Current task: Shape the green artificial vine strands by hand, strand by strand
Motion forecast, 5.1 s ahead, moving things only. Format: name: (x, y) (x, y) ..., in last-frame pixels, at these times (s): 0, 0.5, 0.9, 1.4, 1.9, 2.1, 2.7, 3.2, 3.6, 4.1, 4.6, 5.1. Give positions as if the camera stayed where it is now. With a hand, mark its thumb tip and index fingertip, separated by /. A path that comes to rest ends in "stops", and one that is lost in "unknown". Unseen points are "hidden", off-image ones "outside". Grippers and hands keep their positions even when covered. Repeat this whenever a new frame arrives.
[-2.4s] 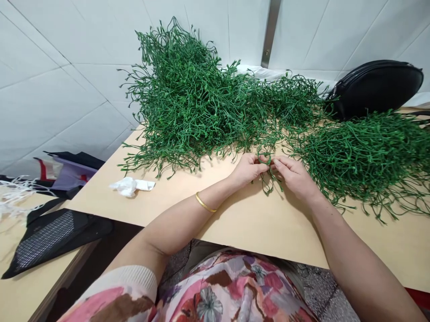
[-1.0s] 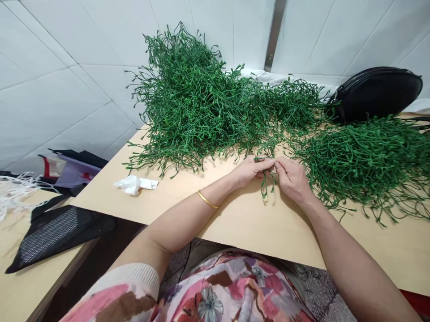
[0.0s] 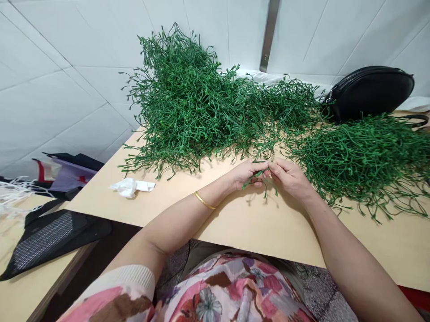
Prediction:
small bunch of green vine strands: (262, 174) (265, 166) (266, 169) (269, 171) (270, 170) (268, 170) (267, 170) (266, 171) (266, 172) (261, 170) (262, 162) (269, 165)
left hand: (274, 165)/(268, 173) (267, 151)/(267, 159) (269, 162)/(267, 160) (271, 163)/(268, 163) (272, 168)/(269, 169) (270, 167)/(265, 166) (269, 166)/(264, 164) (270, 169)/(267, 165) (273, 169)/(268, 172) (270, 162)/(264, 162) (260, 163)/(260, 155) (268, 165)/(267, 161)
right hand: (270, 165)/(271, 178) (302, 148)/(298, 162) (288, 153)/(286, 162) (269, 166)/(272, 167) (272, 167)/(274, 167) (273, 166)/(274, 165) (273, 161)/(272, 167) (272, 160)/(275, 170) (269, 165)/(274, 173) (293, 166)/(291, 176) (301, 154)/(314, 143) (271, 169)/(268, 171)

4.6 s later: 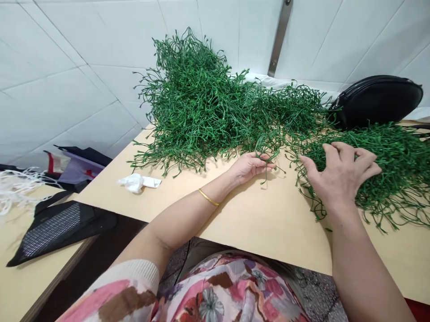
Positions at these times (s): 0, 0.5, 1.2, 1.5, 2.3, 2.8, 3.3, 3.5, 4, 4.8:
small bunch of green vine strands: (267, 165) (274, 167) (274, 171) (272, 170) (270, 169) (280, 169) (266, 172) (258, 164) (268, 170) (269, 163)
left hand: (265, 165)/(265, 157) (273, 168)/(272, 164) (274, 167)/(268, 164) (266, 164)/(263, 161) (272, 166)/(268, 165) (282, 167)/(279, 172) (270, 161)/(268, 165) (262, 155)/(264, 157) (269, 157)/(275, 162) (266, 156)/(270, 160)
right hand: (306, 158)/(320, 147) (276, 171)/(272, 174) (281, 172)/(275, 171) (274, 172)/(269, 172) (274, 170)/(274, 178) (281, 164)/(283, 175) (269, 175)/(267, 183) (258, 188)/(262, 197) (281, 165)/(278, 166) (267, 172)/(267, 176)

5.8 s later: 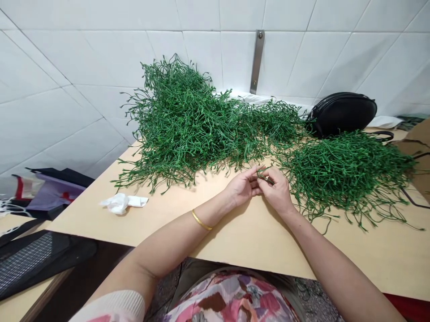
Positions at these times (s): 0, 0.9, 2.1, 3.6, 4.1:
single green vine strand: hidden hidden hidden (268, 184) (278, 195)
left hand: (258, 166)/(264, 171) (258, 167)/(254, 176) (256, 171)/(260, 171) (261, 181)/(255, 190) (271, 194)/(265, 197)
right hand: (262, 180)/(261, 182) (261, 181)/(263, 179) (257, 178)/(258, 183) (296, 183)/(302, 190) (293, 172)/(290, 177)

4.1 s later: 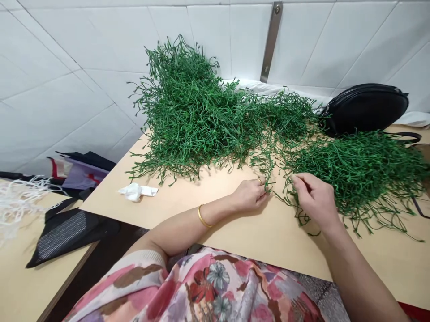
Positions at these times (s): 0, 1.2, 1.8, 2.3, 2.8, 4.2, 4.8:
small bunch of green vine strands: (265, 168) (273, 180) (262, 176) (266, 166) (262, 165) (259, 174) (262, 173)
single green vine strand: (277, 194) hidden (251, 199) stops
left hand: (270, 195)/(264, 196) (279, 194)/(277, 182) (257, 176)/(252, 178) (262, 164)/(256, 167) (257, 162)/(259, 162) (263, 165)/(264, 165) (265, 172)/(260, 167)
right hand: (293, 178)/(290, 181) (278, 184)/(271, 176) (277, 169)/(272, 171) (297, 168)/(288, 164) (294, 170)/(289, 164) (263, 182)/(262, 175) (271, 180)/(266, 174)

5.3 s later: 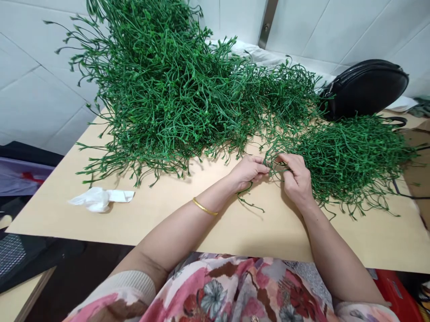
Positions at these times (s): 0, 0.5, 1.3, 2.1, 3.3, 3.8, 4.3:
left hand: (271, 171)/(269, 169) (265, 165)/(264, 161) (270, 162)/(260, 160) (262, 155)/(256, 155) (267, 157)/(258, 156) (268, 158)/(260, 158) (271, 161)/(265, 161)
right hand: (287, 170)/(274, 158) (287, 168)/(280, 155) (278, 174)/(275, 158) (273, 168)/(272, 169) (270, 173)/(267, 175) (272, 171)/(269, 172) (277, 169)/(272, 167)

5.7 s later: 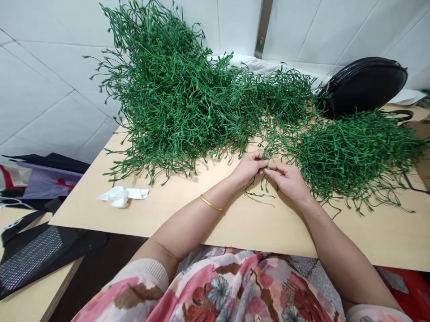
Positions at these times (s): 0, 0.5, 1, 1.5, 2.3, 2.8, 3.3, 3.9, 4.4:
left hand: (272, 162)/(262, 163) (270, 159)/(259, 160) (270, 159)/(260, 160) (270, 167)/(269, 161) (269, 168)/(267, 160) (268, 168)/(265, 157) (268, 169)/(265, 157) (268, 163)/(263, 153) (264, 162)/(263, 158)
right hand: (265, 171)/(263, 176) (267, 166)/(265, 166) (267, 168)/(261, 169) (269, 166)/(266, 165) (273, 167)/(270, 158) (275, 169)/(269, 159) (277, 172)/(265, 168) (270, 167)/(264, 163) (267, 172)/(267, 176)

